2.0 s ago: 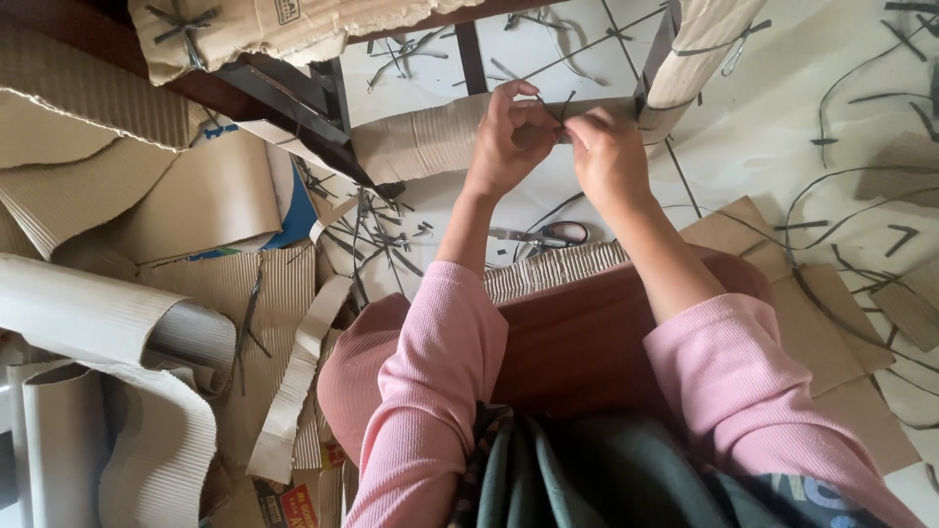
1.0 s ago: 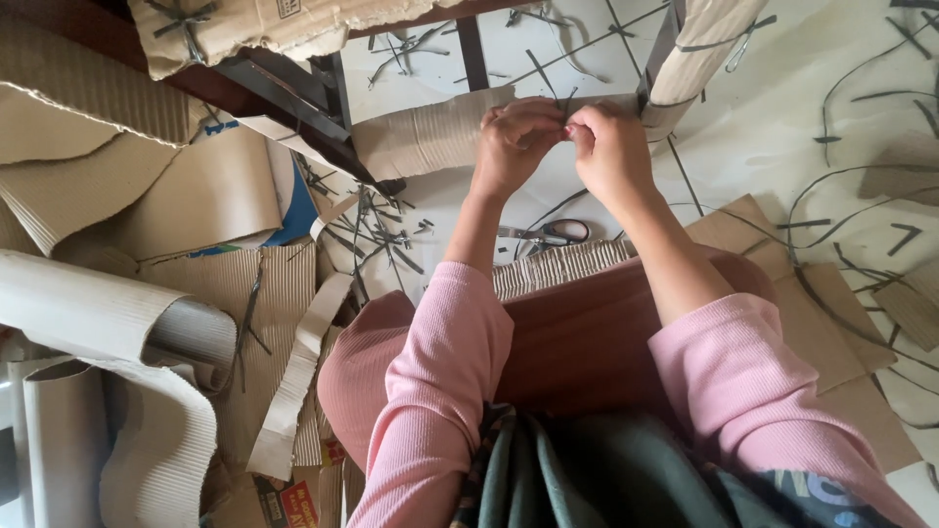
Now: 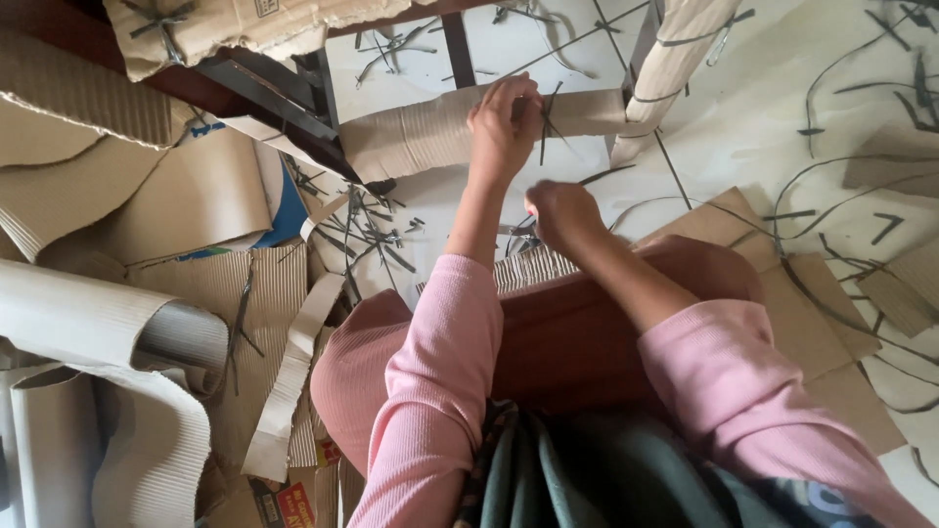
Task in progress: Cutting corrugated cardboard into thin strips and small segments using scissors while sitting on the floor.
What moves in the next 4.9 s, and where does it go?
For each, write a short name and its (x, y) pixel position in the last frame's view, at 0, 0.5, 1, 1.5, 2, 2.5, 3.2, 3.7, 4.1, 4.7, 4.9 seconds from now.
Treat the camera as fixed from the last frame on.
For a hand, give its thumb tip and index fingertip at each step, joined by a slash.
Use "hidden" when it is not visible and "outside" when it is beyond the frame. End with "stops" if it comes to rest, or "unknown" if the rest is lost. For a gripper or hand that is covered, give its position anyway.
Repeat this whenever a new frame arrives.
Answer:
scissors with black and pink handles: (521, 229) (520, 221) (500, 222) (513, 211) (548, 215) (554, 251) (548, 210) (555, 197) (550, 207) (544, 218) (547, 206)
left hand: (528, 108)/(537, 104) (554, 324)/(545, 320) (568, 294)/(559, 299) (552, 293)/(551, 295) (540, 282)/(539, 282) (539, 286)/(536, 288) (545, 284)/(544, 282) stops
right hand: (549, 211)/(537, 212) (563, 218)/(564, 214) (545, 226)/(546, 221) (543, 232)/(550, 210) (592, 252)/(606, 235) (551, 267)/(567, 307) (534, 227)/(571, 248) (558, 211)/(562, 245) (553, 216)/(551, 254) (523, 237)/(567, 244) (523, 224)/(563, 238)

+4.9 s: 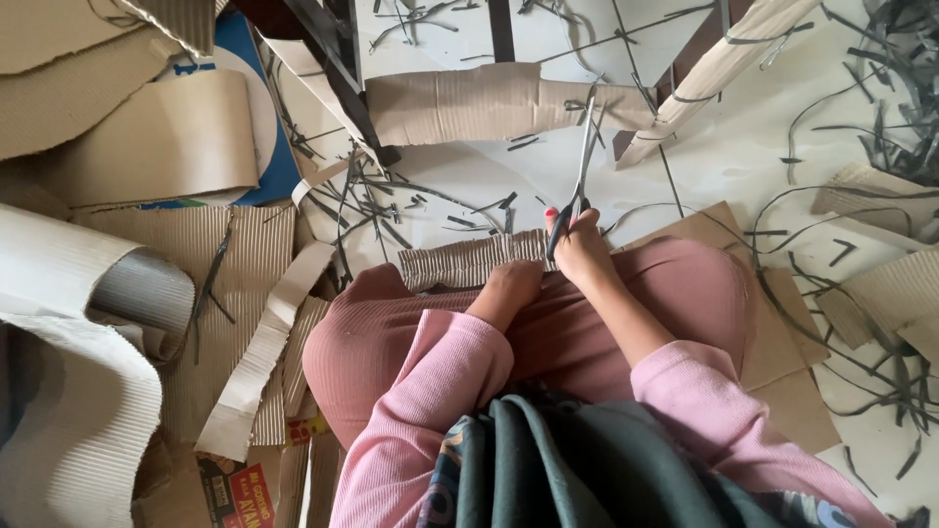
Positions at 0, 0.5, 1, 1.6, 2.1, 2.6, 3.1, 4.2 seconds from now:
scissors with black and pink handles: (580, 186) (584, 174) (572, 178) (583, 174) (545, 236) (539, 234) (540, 220) (540, 220)
left hand: (539, 279)/(535, 276) (540, 276)/(536, 273) (542, 278)/(536, 276) (541, 273)/(537, 271) (575, 127)/(562, 117) (569, 115)/(564, 118) (567, 117)/(565, 122) (529, 217)/(526, 214)
right hand: (543, 206)/(573, 226) (556, 189)/(568, 221) (544, 198)/(562, 223) (568, 193)/(565, 226) (514, 242)/(528, 261) (527, 245)/(537, 246) (592, 125)/(620, 115) (554, 197)/(552, 207)

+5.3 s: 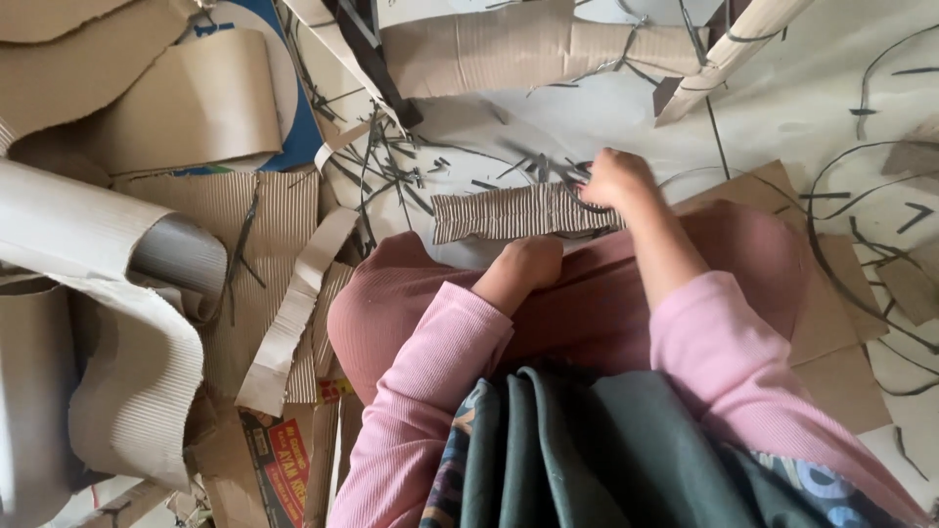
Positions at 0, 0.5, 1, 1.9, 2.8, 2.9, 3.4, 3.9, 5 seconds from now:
scissors with black and pink handles: (581, 197) (687, 114) (669, 136) (664, 121) (651, 124) (651, 124) (663, 115) (681, 90) (680, 140)
left hand: (559, 259)/(553, 262) (578, 124)/(577, 91) (601, 101)/(587, 82) (582, 118)/(585, 141) (573, 123)/(581, 141) (573, 123)/(581, 141) (563, 134)/(577, 150) (632, 129)/(646, 73) (588, 109)/(600, 99)
right hand: (583, 197)/(601, 183) (701, 174)/(696, 175) (690, 185)/(682, 189) (694, 161)/(721, 174) (678, 170)/(664, 181) (675, 169)/(672, 182) (697, 148)/(700, 184) (710, 135)/(715, 171) (716, 187)/(711, 194)

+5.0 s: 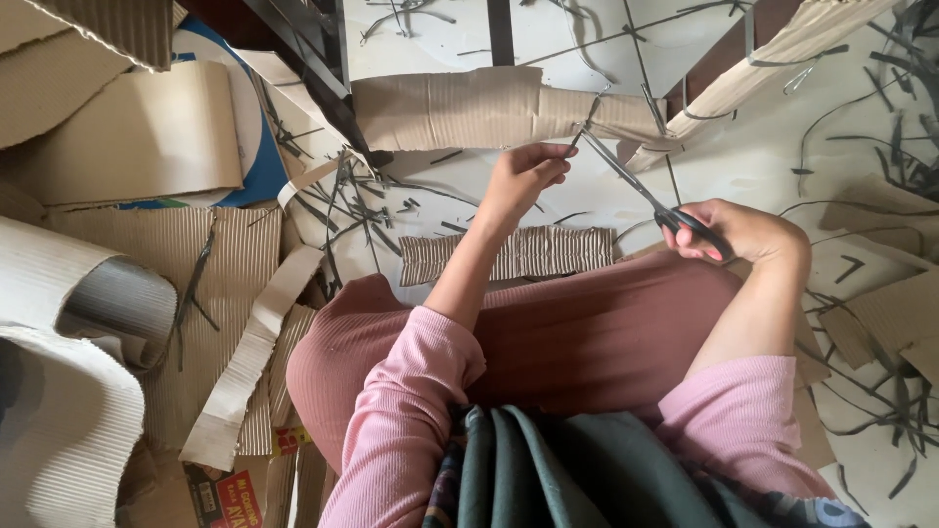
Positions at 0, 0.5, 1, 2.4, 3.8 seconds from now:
scissors with black and pink handles: (651, 201) (630, 191) (627, 188) (568, 200) (399, 205)
left hand: (563, 163)/(574, 153) (555, 161)/(569, 154) (553, 161)/(570, 149) (538, 307)/(533, 306) (488, 217)/(502, 194)
right hand: (683, 241)/(680, 248) (661, 233)/(653, 238) (652, 230)/(650, 236) (588, 220)/(604, 213) (492, 215)/(488, 209)

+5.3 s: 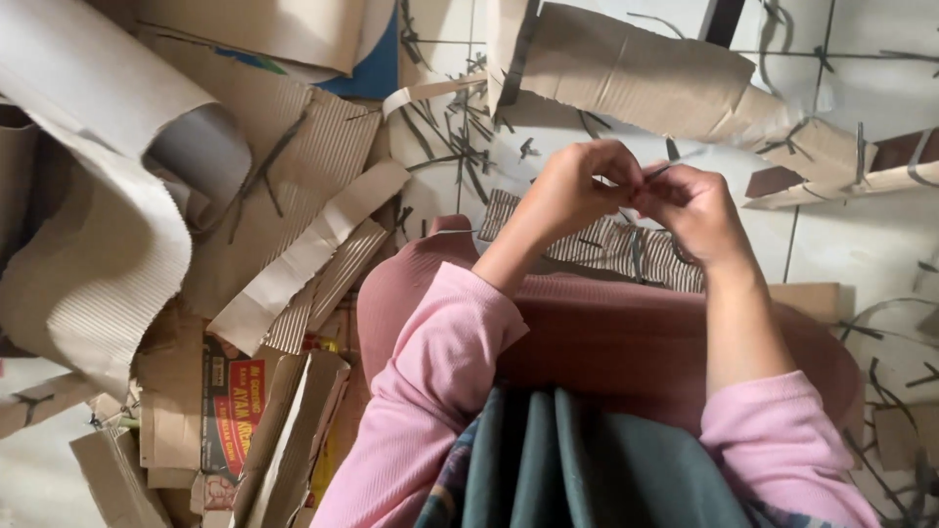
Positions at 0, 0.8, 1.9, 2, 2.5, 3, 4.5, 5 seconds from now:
scissors with black and pink handles: (673, 158) (673, 158) (663, 239) (678, 264) (677, 228) (669, 233) (692, 216) (626, 231)
long black plastic strap: (643, 179) (685, 166) (595, 146) (588, 135) (604, 138) (618, 153) (607, 148) (627, 144)
left hand: (638, 195)/(642, 179) (570, 224)/(570, 235) (591, 167)/(614, 137) (584, 169)/(609, 121) (589, 191)/(626, 114) (597, 209)/(637, 133) (591, 206)/(629, 129) (617, 171)/(646, 138)
right hand: (631, 202)/(633, 181) (817, 114)/(811, 134) (694, 266)/(701, 265) (706, 283)/(714, 277) (708, 269)/(675, 272) (706, 277)/(672, 276) (752, 266)/(712, 283) (635, 264)/(654, 267)

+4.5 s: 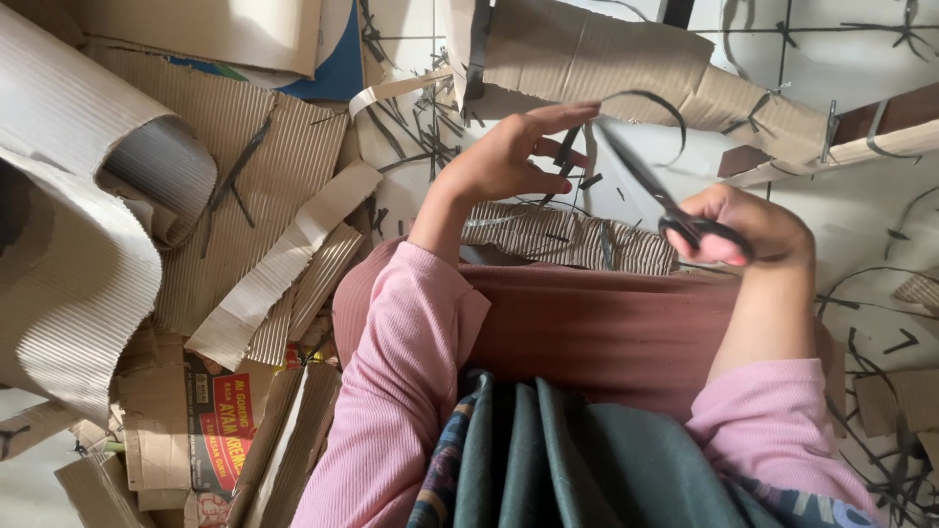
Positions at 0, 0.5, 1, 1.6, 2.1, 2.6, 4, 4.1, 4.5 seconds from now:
scissors with black and pink handles: (662, 195) (602, 215) (584, 208) stops
long black plastic strap: (575, 132) (593, 126) (619, 148) (631, 154) (632, 156) (635, 156) (637, 162) stops
left hand: (563, 191)/(596, 111) (586, 154)/(612, 119) (580, 180)/(636, 143) (624, 172)/(625, 154) (627, 163)/(624, 155) (627, 161)/(631, 154) (640, 171)/(637, 162) (642, 170)/(638, 161) (628, 167)/(630, 168)
right hand: (726, 242)/(689, 263) (614, 248)/(634, 250) (600, 176)/(602, 162) (619, 156)/(633, 161) (622, 155)/(637, 178) (631, 159)/(645, 148) (644, 162)/(655, 156) (642, 161)/(653, 154) (632, 160)/(644, 162)

